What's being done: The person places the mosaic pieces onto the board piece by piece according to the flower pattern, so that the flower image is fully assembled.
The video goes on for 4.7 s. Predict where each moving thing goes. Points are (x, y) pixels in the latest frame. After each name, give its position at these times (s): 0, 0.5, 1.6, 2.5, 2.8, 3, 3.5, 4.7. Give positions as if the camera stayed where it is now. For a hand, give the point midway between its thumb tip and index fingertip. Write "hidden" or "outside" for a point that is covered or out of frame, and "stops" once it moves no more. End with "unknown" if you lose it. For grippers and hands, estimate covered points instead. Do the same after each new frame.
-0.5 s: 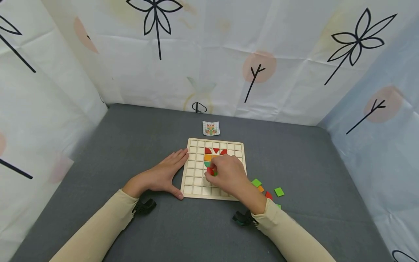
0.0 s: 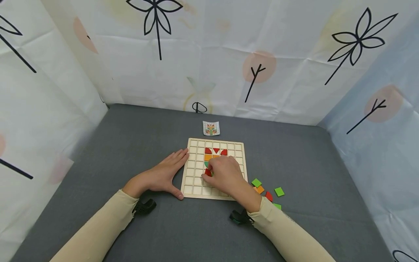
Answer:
green square tile: (257, 183) (257, 183) (257, 183) (257, 183) (255, 182) (256, 181) (257, 181) (240, 170)
right hand: (206, 175) (207, 176) (233, 168) (254, 177) (255, 182) (255, 183) (254, 183) (238, 171)

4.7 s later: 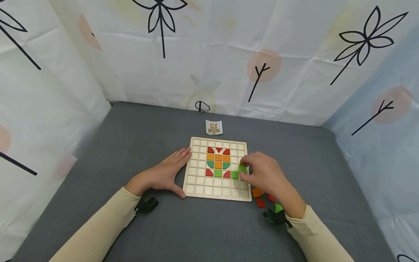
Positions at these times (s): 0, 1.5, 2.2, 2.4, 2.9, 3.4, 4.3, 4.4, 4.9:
green square tile: (242, 170) (209, 167) (202, 169) stops
right hand: (240, 171) (206, 169) (198, 171) (198, 171) (199, 172) (199, 172) (211, 171) (216, 169) (232, 167)

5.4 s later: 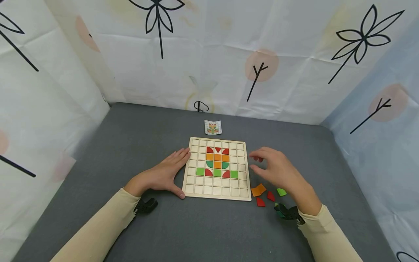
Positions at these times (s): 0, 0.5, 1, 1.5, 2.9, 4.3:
green square tile: (282, 191) (282, 191) (282, 191) (281, 191) (278, 184) (248, 175)
right hand: (250, 164) (269, 169) (277, 183) (279, 194) (278, 188) (248, 179)

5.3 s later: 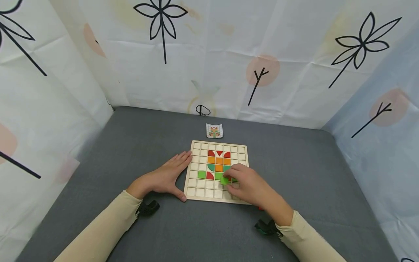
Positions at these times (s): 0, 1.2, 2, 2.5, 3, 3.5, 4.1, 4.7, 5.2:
orange square tile: (257, 195) (257, 195) (257, 195) (257, 195) (257, 195) (256, 195) (258, 192) (249, 184) (238, 182)
right hand: (225, 184) (219, 187) (230, 180) (251, 175) (258, 189) (258, 197) (259, 195) (250, 188) (240, 186)

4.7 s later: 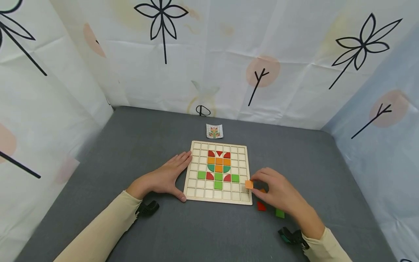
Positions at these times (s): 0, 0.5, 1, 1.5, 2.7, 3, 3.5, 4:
orange square tile: (249, 185) (238, 183) (232, 183) (229, 186) stops
right hand: (250, 188) (240, 187) (234, 187) (229, 188) (235, 184) (250, 178) (265, 182) (270, 193)

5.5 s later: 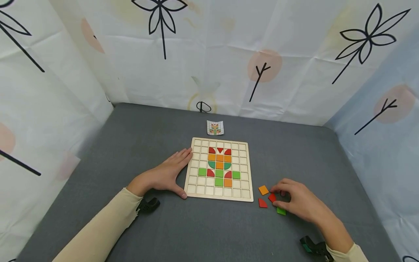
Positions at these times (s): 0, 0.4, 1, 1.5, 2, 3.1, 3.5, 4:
red quarter-circle tile: (273, 197) (273, 197) (275, 196) (274, 194) (263, 187) (240, 181) (235, 182) (237, 182)
right hand: (271, 200) (271, 202) (271, 201) (270, 199) (259, 191) (236, 186) stops

